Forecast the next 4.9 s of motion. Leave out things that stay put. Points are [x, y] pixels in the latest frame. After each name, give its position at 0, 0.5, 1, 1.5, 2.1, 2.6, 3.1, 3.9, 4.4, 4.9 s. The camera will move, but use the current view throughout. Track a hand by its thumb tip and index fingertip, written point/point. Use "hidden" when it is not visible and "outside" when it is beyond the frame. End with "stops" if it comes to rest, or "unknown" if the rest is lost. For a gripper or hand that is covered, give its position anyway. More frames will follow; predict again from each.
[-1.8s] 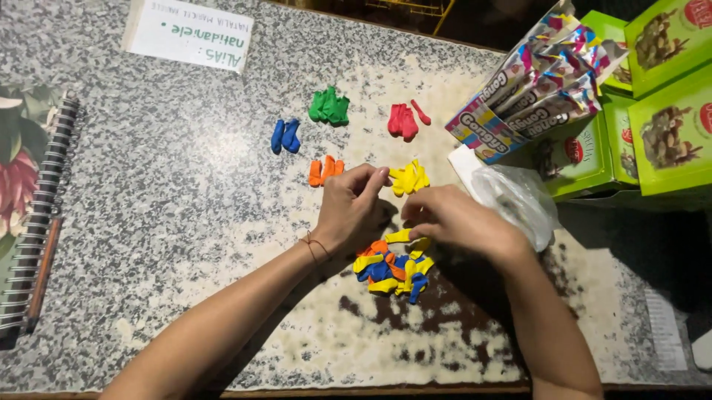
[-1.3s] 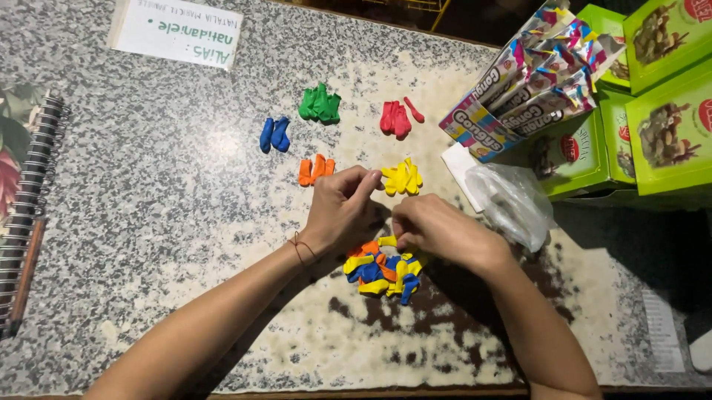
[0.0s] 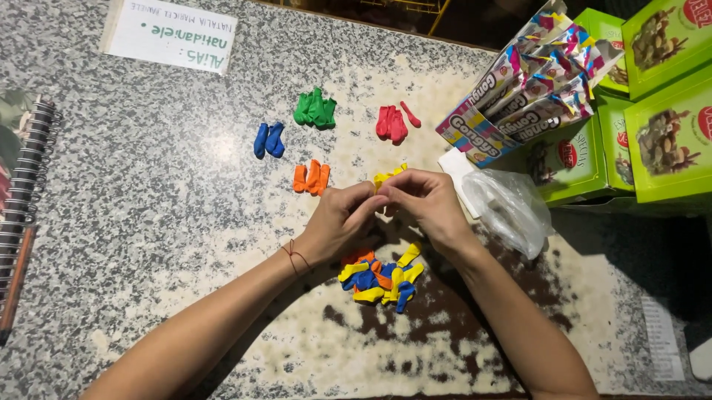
yellow balloon: [380, 184] [375, 179] [379, 181] [389, 187] [383, 185] [408, 178] [408, 180] hidden hidden hidden
yellow balloon: [408, 256] [408, 256] [408, 256] [408, 256] [408, 256] [408, 256] [408, 256] [412, 170] [383, 180] [379, 183]
left hand: [385, 197]/[375, 216] [373, 182]/[374, 208] [386, 195]/[379, 217] [392, 197]/[392, 210] [389, 199]/[390, 214] [365, 178]/[380, 195] [362, 175]/[377, 194] [369, 180]/[380, 199] [394, 198]/[388, 201] [386, 199]/[379, 216]
right hand: [376, 191]/[378, 192] [376, 179]/[375, 185] [376, 185]/[374, 183] [391, 172]/[390, 175] [379, 192]/[382, 188] [409, 192]/[406, 167] [420, 181]/[420, 161] [410, 183]/[414, 157] [381, 190]/[384, 180] [375, 187]/[375, 188]

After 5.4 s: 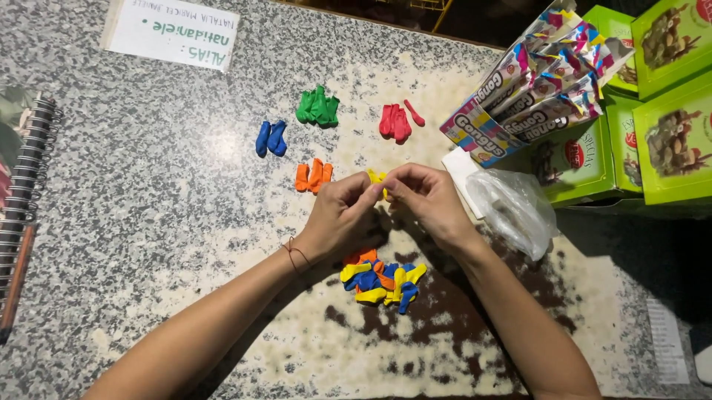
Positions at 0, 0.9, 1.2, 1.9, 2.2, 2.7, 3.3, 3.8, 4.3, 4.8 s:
yellow balloon: [379, 181] [396, 173] [393, 174] [395, 181] [396, 177] hidden hidden hidden hidden hidden
yellow balloon: [355, 270] [355, 270] [355, 270] [355, 270] [355, 270] [355, 270] [356, 260] [395, 199] [376, 175] [376, 177]
left hand: [381, 185]/[372, 209] [395, 201]/[383, 187] [389, 198]/[393, 196] [390, 194]/[388, 206] [368, 173]/[375, 198] [352, 160]/[364, 191] [360, 165]/[370, 197] [397, 204]/[402, 203] [382, 187]/[381, 185] [380, 186]/[374, 185]
right hand: [380, 180]/[379, 185] [385, 178]/[395, 164] [385, 181]/[396, 167] [390, 181]/[406, 164] [386, 189]/[397, 167] [374, 230]/[374, 218] [362, 265]/[363, 262] [402, 200]/[396, 191] [373, 193]/[377, 174] [382, 179]/[377, 182]

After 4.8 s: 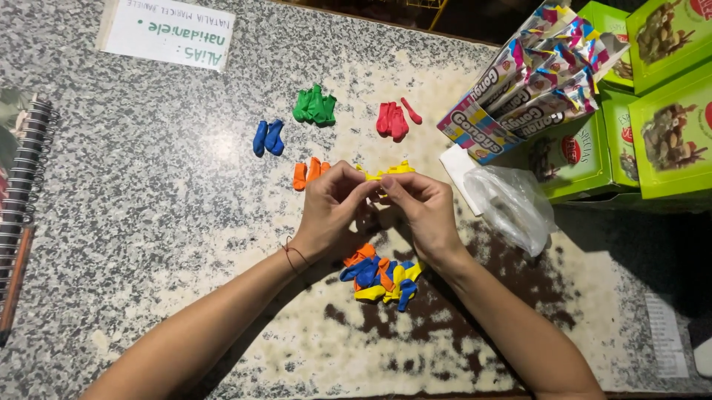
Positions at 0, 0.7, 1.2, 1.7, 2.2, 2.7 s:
yellow balloon: [374, 177] [380, 180] [382, 179] [424, 175] [407, 174] [401, 180]
left hand: [378, 185]/[372, 185] [386, 191]/[384, 188] [385, 192]/[388, 200] [396, 206]/[394, 213] [372, 178]/[379, 172] [366, 176]/[378, 168]
right hand: [380, 178]/[375, 181] [368, 189]/[367, 180] [372, 185]/[368, 182] [462, 139]/[463, 138] [410, 174]/[416, 138] [399, 171]/[402, 149]

